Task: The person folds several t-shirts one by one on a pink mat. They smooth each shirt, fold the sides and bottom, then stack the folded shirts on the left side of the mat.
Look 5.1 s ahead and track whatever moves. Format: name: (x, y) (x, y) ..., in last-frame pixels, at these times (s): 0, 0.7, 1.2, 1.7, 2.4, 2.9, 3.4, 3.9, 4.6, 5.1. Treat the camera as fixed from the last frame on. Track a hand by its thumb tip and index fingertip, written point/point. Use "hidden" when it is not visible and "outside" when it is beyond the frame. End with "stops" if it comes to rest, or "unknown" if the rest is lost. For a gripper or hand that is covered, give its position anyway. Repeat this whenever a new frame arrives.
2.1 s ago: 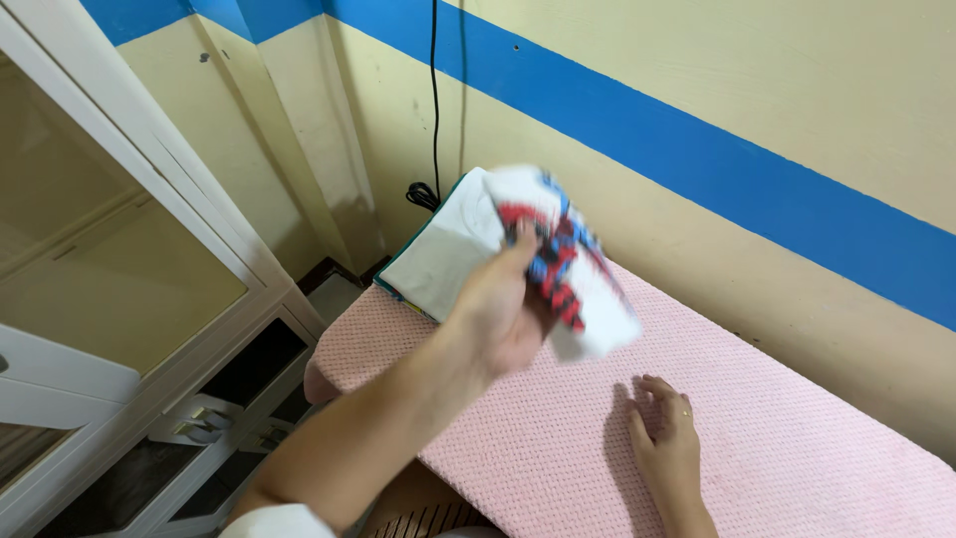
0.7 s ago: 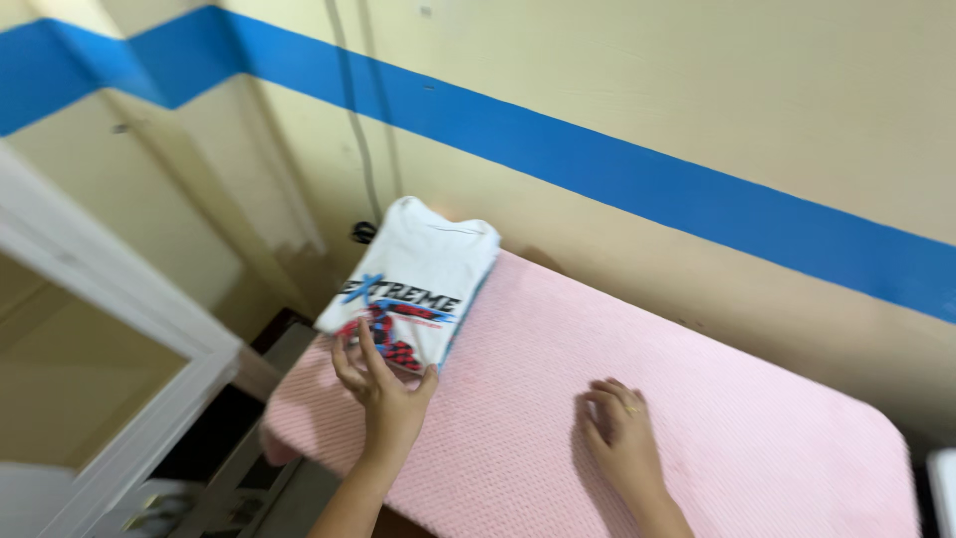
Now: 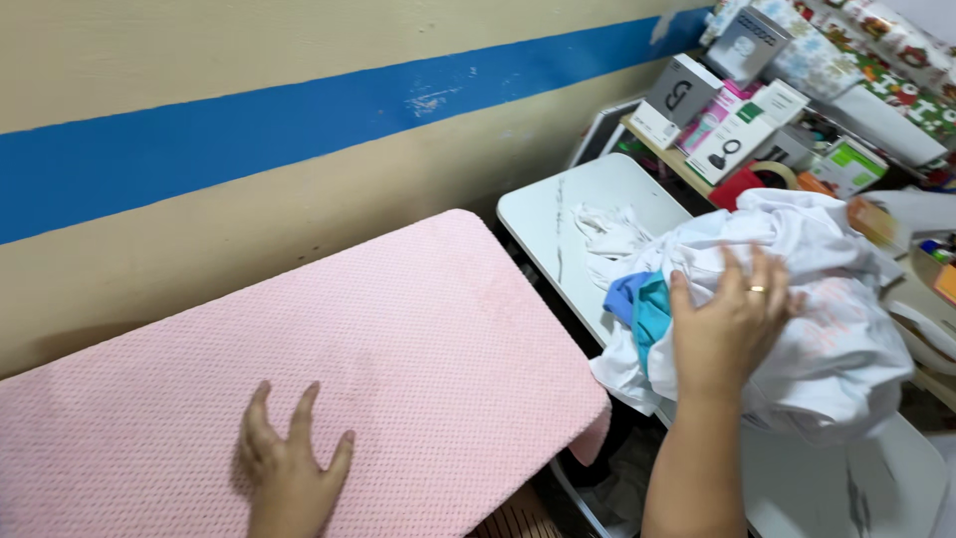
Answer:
white t-shirt with orange and teal BREAK THE RULES print: (819, 321) (547, 264) (380, 372) (410, 357) (395, 379) (396, 365) (394, 395) (363, 413) (280, 448) (325, 382)
left hand: (352, 436)/(314, 383) (259, 416)/(270, 387) (280, 418)/(262, 397) (300, 413)/(292, 386) (249, 432)/(233, 388) (316, 408)/(313, 368) (328, 406)/(324, 377) (257, 415)/(310, 385) (283, 453)/(282, 383) (255, 396)/(255, 373)
right hand: (676, 286)/(716, 263) (452, 373)/(434, 337) (481, 303)/(491, 274) (553, 288)/(556, 259) (406, 366)/(394, 348) (359, 390)/(341, 371) (354, 344)/(346, 323) (294, 340)/(296, 333) (254, 339)/(271, 349) (424, 211)/(444, 177)

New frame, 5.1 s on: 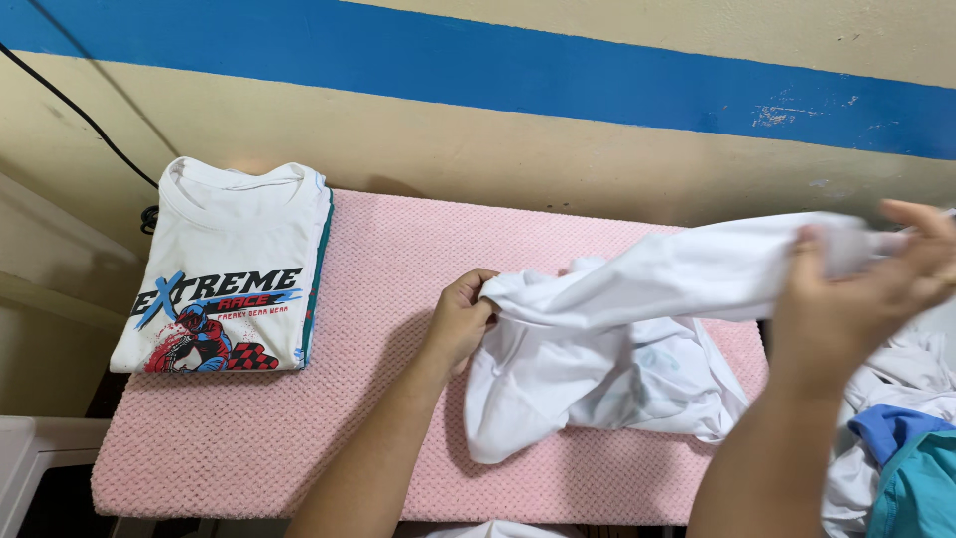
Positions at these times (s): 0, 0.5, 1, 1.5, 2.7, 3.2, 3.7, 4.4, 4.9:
white t-shirt with orange and teal BREAK THE RULES print: (612, 336) (564, 329) (514, 293) (529, 308) (534, 285) (546, 315) (532, 334) (521, 344) (576, 320)
left hand: (501, 301)/(509, 284) (507, 304)/(502, 281) (485, 287)/(480, 264) (493, 305)/(504, 276) (497, 296)/(500, 284) (524, 324)/(521, 302) (496, 299)/(536, 302) (512, 377)/(544, 326) (378, 303)/(380, 246)
right hand: (786, 240)/(853, 221) (608, 272)/(602, 251) (528, 334)/(533, 281) (555, 292)/(555, 259) (562, 278)/(590, 237) (602, 273)/(601, 262) (565, 301)/(585, 268) (532, 377)/(532, 307) (831, 290)/(790, 271)

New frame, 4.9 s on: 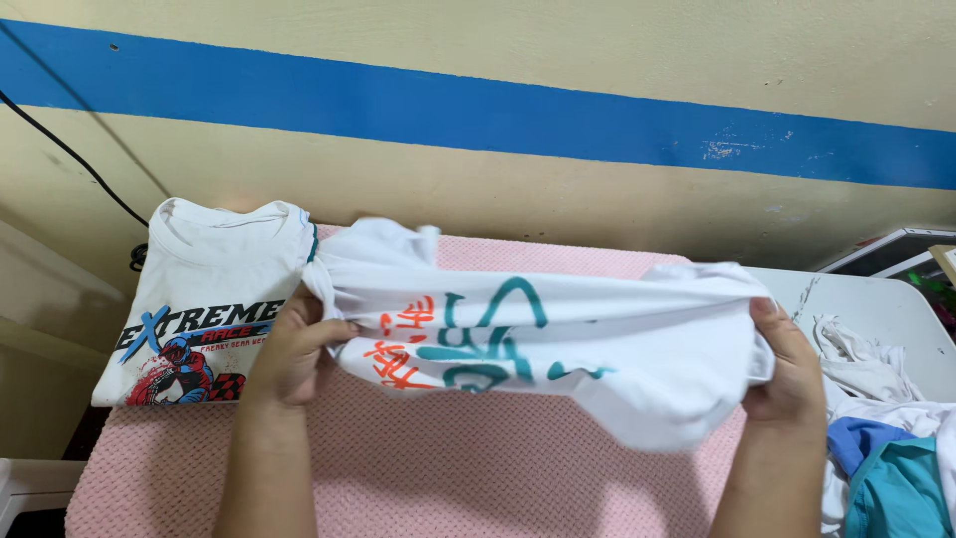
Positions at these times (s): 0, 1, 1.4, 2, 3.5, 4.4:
white t-shirt with orange and teal BREAK THE RULES print: (538, 336) (504, 376) (512, 347) (500, 347) (490, 473) (504, 402)
left hand: (349, 326)/(351, 273) (301, 347)/(308, 296) (390, 319)/(401, 301) (337, 352)/(350, 302) (149, 506)/(141, 467) (381, 318)/(406, 288)
right hand: (768, 300)/(734, 284) (706, 343)/(686, 352) (671, 340)/(658, 322) (614, 398)/(629, 406) (868, 382)/(897, 359) (670, 320)/(680, 302)

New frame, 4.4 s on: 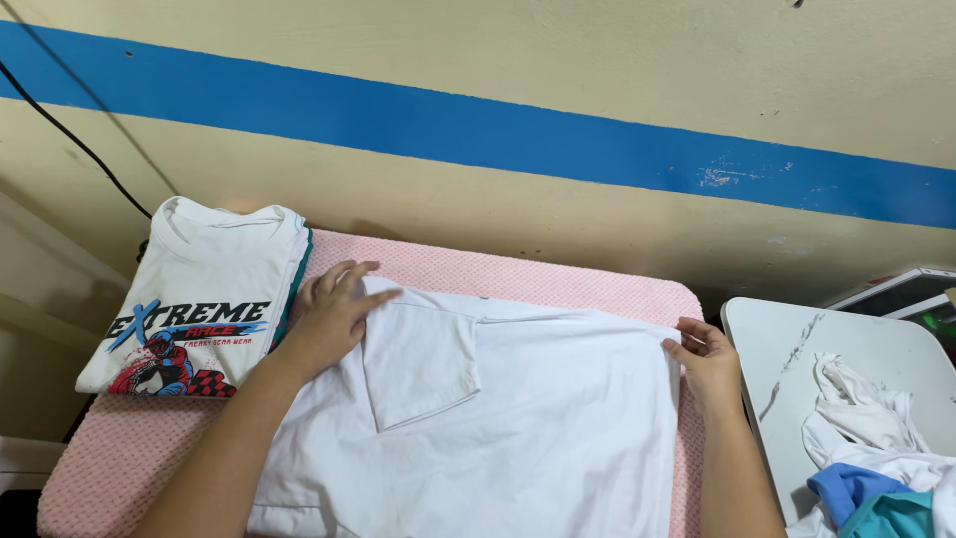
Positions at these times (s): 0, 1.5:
left hand: (366, 327)/(393, 298) (336, 358)/(315, 313)
right hand: (666, 345)/(678, 326) (647, 436)/(693, 405)

